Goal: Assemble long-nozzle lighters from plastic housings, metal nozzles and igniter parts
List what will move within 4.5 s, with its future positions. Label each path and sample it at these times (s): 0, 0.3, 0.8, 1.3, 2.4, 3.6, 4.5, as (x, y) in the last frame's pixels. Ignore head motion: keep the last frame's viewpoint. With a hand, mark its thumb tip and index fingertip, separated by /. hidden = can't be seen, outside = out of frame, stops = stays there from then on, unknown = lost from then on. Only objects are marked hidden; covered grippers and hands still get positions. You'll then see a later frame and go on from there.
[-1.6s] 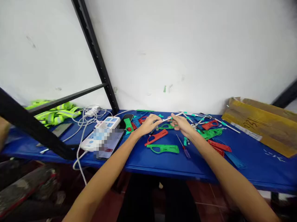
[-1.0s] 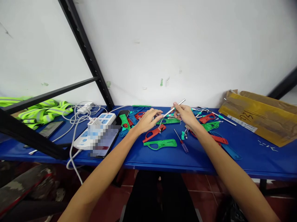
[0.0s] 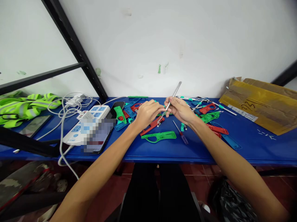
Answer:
metal lighter nozzle with wires: (172, 98) (169, 100) (171, 113) (166, 108) (134, 138) (132, 138) (130, 139)
green lighter housing half: (160, 136) (160, 136) (160, 136) (160, 136) (150, 138) (148, 137) (149, 141)
left hand: (165, 110)/(163, 111) (165, 109)/(162, 109) (168, 111)/(170, 96) (161, 107)/(159, 106) (139, 137)/(141, 136) (140, 138)/(139, 138) (140, 138)/(140, 140)
right hand: (169, 97)/(166, 103) (166, 97)/(165, 99) (162, 104)/(160, 107) (171, 98)/(166, 106) (144, 137)/(144, 138) (143, 136)/(145, 137) (145, 147)/(136, 135)

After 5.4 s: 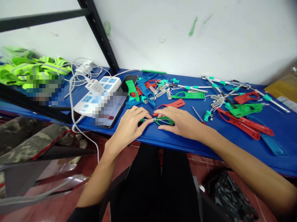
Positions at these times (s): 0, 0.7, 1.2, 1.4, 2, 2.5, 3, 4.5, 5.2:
metal lighter nozzle with wires: (145, 120) (144, 119) (143, 120) (142, 120) (142, 120) (141, 118) (142, 120) (139, 117) (140, 117)
green lighter housing half: (164, 121) (172, 122) (169, 118) stops
left hand: (154, 120)/(151, 120) (153, 120)/(153, 120) (152, 119)/(153, 119) (153, 119)/(153, 119) (152, 119)/(153, 120) (152, 119)/(153, 119) (152, 119)/(153, 120) (155, 124)/(161, 117) (157, 125)/(160, 117)
right hand: (159, 127)/(153, 115) (173, 138)/(177, 129) (172, 120)/(170, 120) (172, 118)/(171, 119) (171, 121)/(171, 121) (172, 122)/(171, 123) (174, 119)/(169, 121) (168, 135)/(160, 120) (165, 133)/(159, 119)

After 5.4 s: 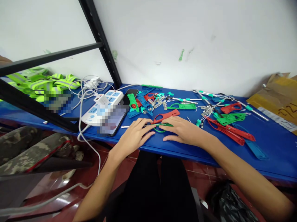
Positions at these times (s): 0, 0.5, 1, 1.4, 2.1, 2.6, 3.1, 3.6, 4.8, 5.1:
metal lighter nozzle with wires: (140, 126) (147, 125) stops
small teal trigger piece: hidden hidden hidden hidden hidden hidden (163, 86) (174, 93) (167, 74) (165, 69)
left hand: (154, 133)/(158, 125) (162, 94)/(164, 95) (160, 90)/(160, 92) (163, 93)/(163, 95) (165, 93)/(163, 98) (166, 94)/(163, 99) (160, 89)/(164, 91) (170, 91)/(176, 92) (167, 89)/(166, 86) (166, 72)/(164, 67)
right hand: (163, 141)/(157, 129) (187, 105)/(182, 102) (200, 96)/(196, 97) (193, 95)/(191, 101) (182, 101)/(180, 105) (183, 101)/(182, 105) (184, 101)/(183, 105) (180, 103)/(177, 99) (185, 101)/(181, 100) (178, 107)/(174, 105)

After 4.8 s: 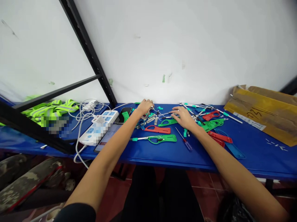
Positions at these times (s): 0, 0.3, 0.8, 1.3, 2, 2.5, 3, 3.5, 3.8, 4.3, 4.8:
metal lighter nozzle with wires: (140, 139) (140, 139) (140, 139) (141, 138) (132, 142) (131, 141) (131, 141) (131, 142) (131, 141) stops
small teal trigger piece: (152, 95) (150, 92) (157, 134) (152, 136) (152, 140) stops
left hand: (156, 105)/(155, 102) (151, 94)/(149, 90) (161, 134)/(157, 133) (150, 137)/(150, 136) (149, 139)/(149, 141) (146, 139)/(149, 142) (151, 137)/(149, 139) (152, 139)/(150, 140) (151, 138)/(151, 140) (148, 138)/(151, 138) (148, 137)/(152, 139)
right hand: (171, 114)/(169, 114) (165, 120)/(162, 119) (164, 144)/(163, 138) (163, 140)/(161, 141) (160, 142)/(158, 144) (160, 142)/(158, 144) (159, 142)/(159, 143) (160, 143)/(157, 143) (160, 142)/(158, 143) (160, 142)/(153, 137) (160, 142)/(153, 141)

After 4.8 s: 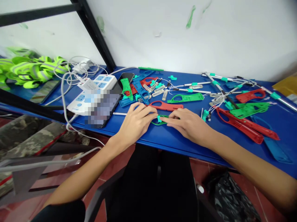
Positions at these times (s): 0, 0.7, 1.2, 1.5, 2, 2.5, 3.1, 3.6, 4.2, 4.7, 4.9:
metal lighter nozzle with wires: (131, 115) (130, 114) (129, 116) (127, 118) (127, 115) (127, 117) (126, 120) (126, 120) (126, 120) (125, 122) (125, 123)
left hand: (152, 115)/(158, 118) (149, 117)/(155, 118) (156, 125)/(155, 119) (156, 127)/(154, 120) (154, 125)/(154, 121) (147, 123)/(154, 120) (151, 121)/(155, 120) (152, 121)/(155, 121) stops
right hand: (168, 123)/(159, 120) (169, 123)/(159, 121) (171, 123)/(157, 122) (173, 123)/(157, 122) (175, 126)/(160, 123) (171, 123)/(165, 123) (164, 126)/(164, 122) (166, 119)/(168, 123) (167, 118)/(168, 123) (169, 115)/(172, 120) (167, 114)/(168, 120)

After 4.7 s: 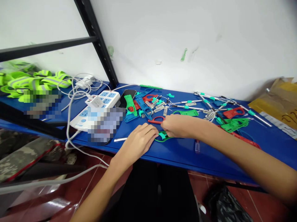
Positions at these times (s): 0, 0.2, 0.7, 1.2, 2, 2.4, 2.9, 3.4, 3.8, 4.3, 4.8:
green lighter housing half: (168, 136) (170, 136) (169, 138) (172, 141) (164, 137) (165, 136) (165, 135) (163, 136) (165, 137) stops
small teal trigger piece: (162, 135) (162, 135) (162, 135) (163, 139) (156, 128) (156, 129) (156, 129) (150, 123) (151, 124) stops
left hand: (157, 135)/(158, 136) (157, 135)/(158, 136) (157, 136)/(158, 136) (158, 136)/(159, 138) (149, 128)/(151, 129) (151, 128)/(152, 131) (150, 128)/(151, 131) (147, 124)/(147, 126) (154, 132)/(154, 132) (152, 131)/(153, 134) (148, 128)/(149, 129)
right hand: (171, 129)/(173, 135) (169, 129)/(170, 134) (174, 134)/(174, 139) (174, 137)/(173, 141) (165, 139)/(167, 138) (165, 140)/(168, 139) (168, 135)/(169, 137) (166, 136)/(167, 138) (166, 137)/(167, 139) stops

